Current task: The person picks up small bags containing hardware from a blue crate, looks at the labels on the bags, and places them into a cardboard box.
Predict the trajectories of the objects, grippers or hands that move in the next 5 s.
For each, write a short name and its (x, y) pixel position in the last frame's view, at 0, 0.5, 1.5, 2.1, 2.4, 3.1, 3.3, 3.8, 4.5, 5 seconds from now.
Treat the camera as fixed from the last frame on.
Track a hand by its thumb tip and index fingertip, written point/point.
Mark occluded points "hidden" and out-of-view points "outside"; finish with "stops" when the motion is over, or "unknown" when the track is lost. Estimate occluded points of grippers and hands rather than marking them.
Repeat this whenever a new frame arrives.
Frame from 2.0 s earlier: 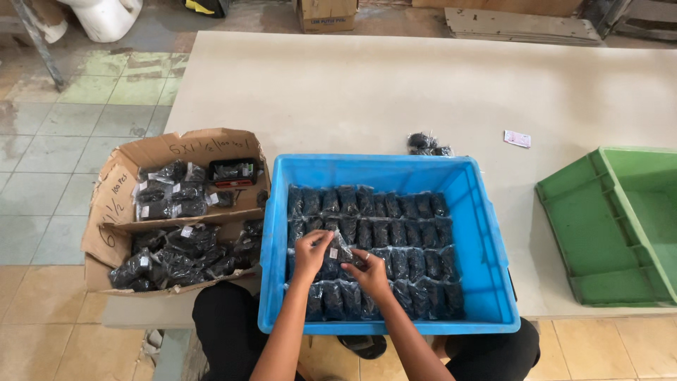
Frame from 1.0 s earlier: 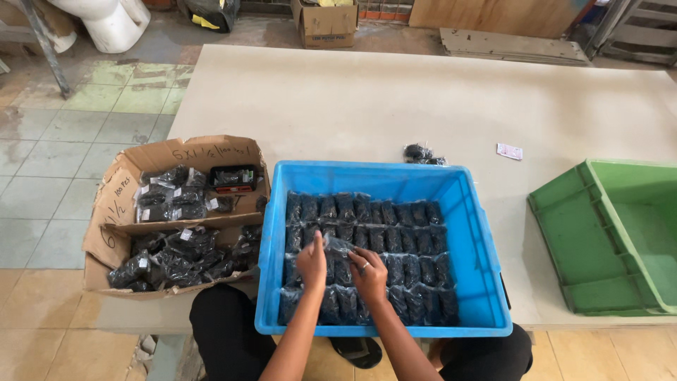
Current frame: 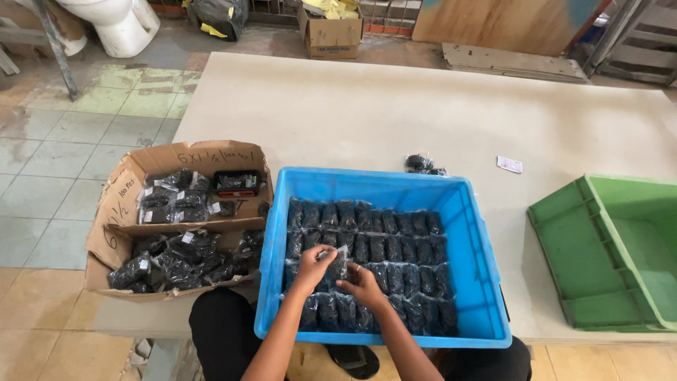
small clear bag of black hardware: (337, 266) (337, 268) (341, 261) (350, 267) (343, 255) (336, 261) (338, 263) (348, 267) (378, 237) (385, 215)
left hand: (337, 253)/(337, 249) (342, 249)/(343, 248) (329, 248)/(332, 252) (350, 247)/(342, 251) (332, 242)/(337, 248) (323, 248)/(323, 248) (327, 252)/(329, 253) (339, 253)/(340, 261) (381, 230)/(370, 229) (372, 231)/(368, 217)
right hand: (337, 283)/(341, 266) (335, 286)/(341, 266) (336, 281)/(341, 264) (350, 278)/(356, 260) (337, 275)/(355, 243) (335, 281)/(339, 271) (338, 282)/(340, 266) (347, 285)/(348, 270) (379, 248)/(384, 231) (382, 219)/(387, 213)

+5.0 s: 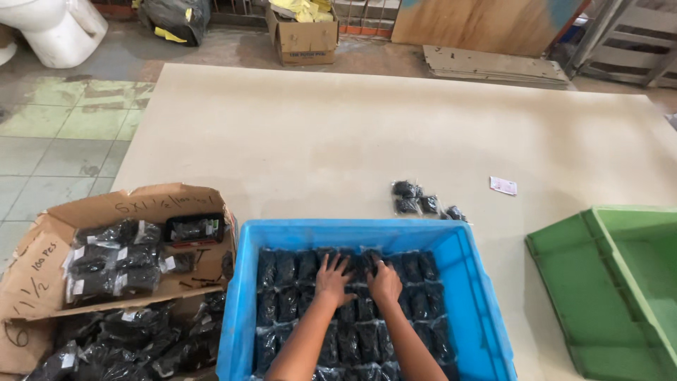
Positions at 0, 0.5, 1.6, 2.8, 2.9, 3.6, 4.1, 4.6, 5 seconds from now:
small clear bag of black hardware: hidden hidden hidden (161, 335) (148, 343) (328, 339) (335, 333) (340, 331) (325, 340)
left hand: (358, 295)/(352, 274) (354, 313)/(345, 286) (216, 354)/(221, 359) (151, 342)/(150, 328) (142, 356)/(137, 331) (318, 332)/(320, 335) (321, 325)/(318, 319) (334, 331)/(338, 323) (322, 331)/(323, 327)
right hand: (369, 274)/(375, 265) (356, 283)/(365, 259) (271, 337)/(282, 309) (176, 329)/(169, 321) (157, 336)/(156, 325) (326, 356)/(339, 343) (335, 349)/(336, 339) (337, 362)/(347, 316) (329, 375)/(330, 326)

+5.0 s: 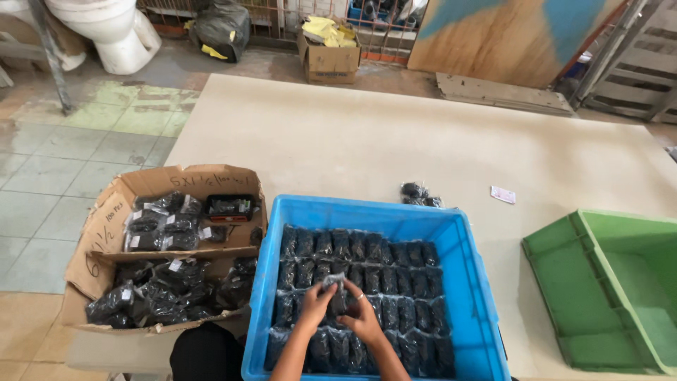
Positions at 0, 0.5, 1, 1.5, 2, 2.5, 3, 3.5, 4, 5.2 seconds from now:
small clear bag of black hardware: (337, 293) (340, 303) (348, 294) (353, 302) (355, 306) (349, 306) (351, 286) (339, 289) (348, 291) (349, 289)
left hand: (336, 284)/(336, 285) (332, 285)/(336, 291) (334, 276)/(339, 285) (346, 291)/(347, 282) (346, 292)/(342, 284) (340, 283)/(343, 281) (338, 272)/(337, 269) (332, 272)/(333, 272) (341, 279)/(340, 274) (348, 305)/(343, 293)
right hand: (339, 319)/(343, 281) (339, 322)/(339, 286) (350, 302)/(346, 283) (366, 296)/(343, 299) (366, 294)/(346, 303) (355, 303)/(349, 293) (352, 303)/(359, 283) (335, 312)/(352, 283) (338, 308)/(343, 290) (366, 277)/(363, 281)

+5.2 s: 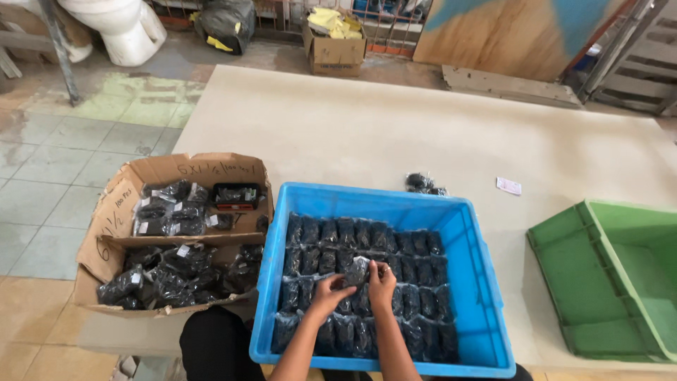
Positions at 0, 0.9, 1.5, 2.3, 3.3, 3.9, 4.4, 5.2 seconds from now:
small clear bag of black hardware: (357, 273) (350, 289) (335, 266) (322, 273) (354, 262) (359, 277) (360, 284) (346, 266)
left hand: (355, 289)/(350, 277) (352, 306)/(342, 293) (334, 278)/(331, 273) (304, 266)/(309, 267) (348, 279)/(348, 274) (355, 300)/(352, 282) (357, 307)/(354, 294) (344, 289)/(340, 282)
right hand: (373, 262)/(370, 266) (353, 270)/(354, 273) (338, 285)/(342, 270) (340, 285)/(338, 285) (351, 273)/(359, 260) (371, 255)/(368, 266) (362, 258)/(356, 264) (342, 270)/(362, 279)

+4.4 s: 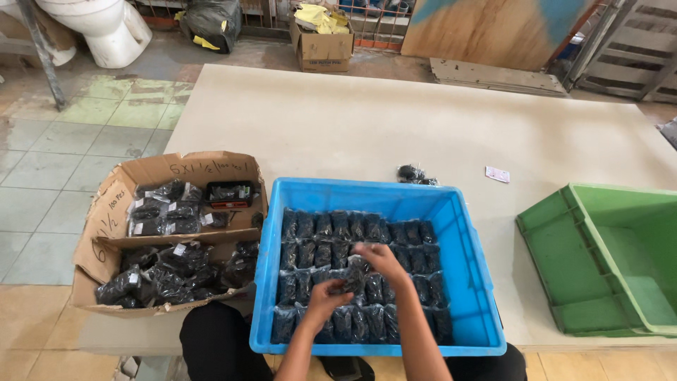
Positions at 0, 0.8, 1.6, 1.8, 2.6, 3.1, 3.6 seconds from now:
small clear bag of black hardware: (355, 273) (341, 256) (338, 267) (337, 268) (326, 271) (327, 276) (333, 284)
left hand: (353, 295)/(349, 283) (340, 278)/(336, 271) (333, 267)/(334, 270) (331, 273)/(327, 269) (334, 275)/(327, 265) (335, 280)/(329, 268) (322, 268)/(332, 273)
right hand: (356, 247)/(351, 253) (337, 260)/(357, 267) (335, 278)/(335, 262) (339, 274)/(342, 263) (327, 292)/(337, 270) (326, 295)/(334, 276) (331, 291)/(332, 281)

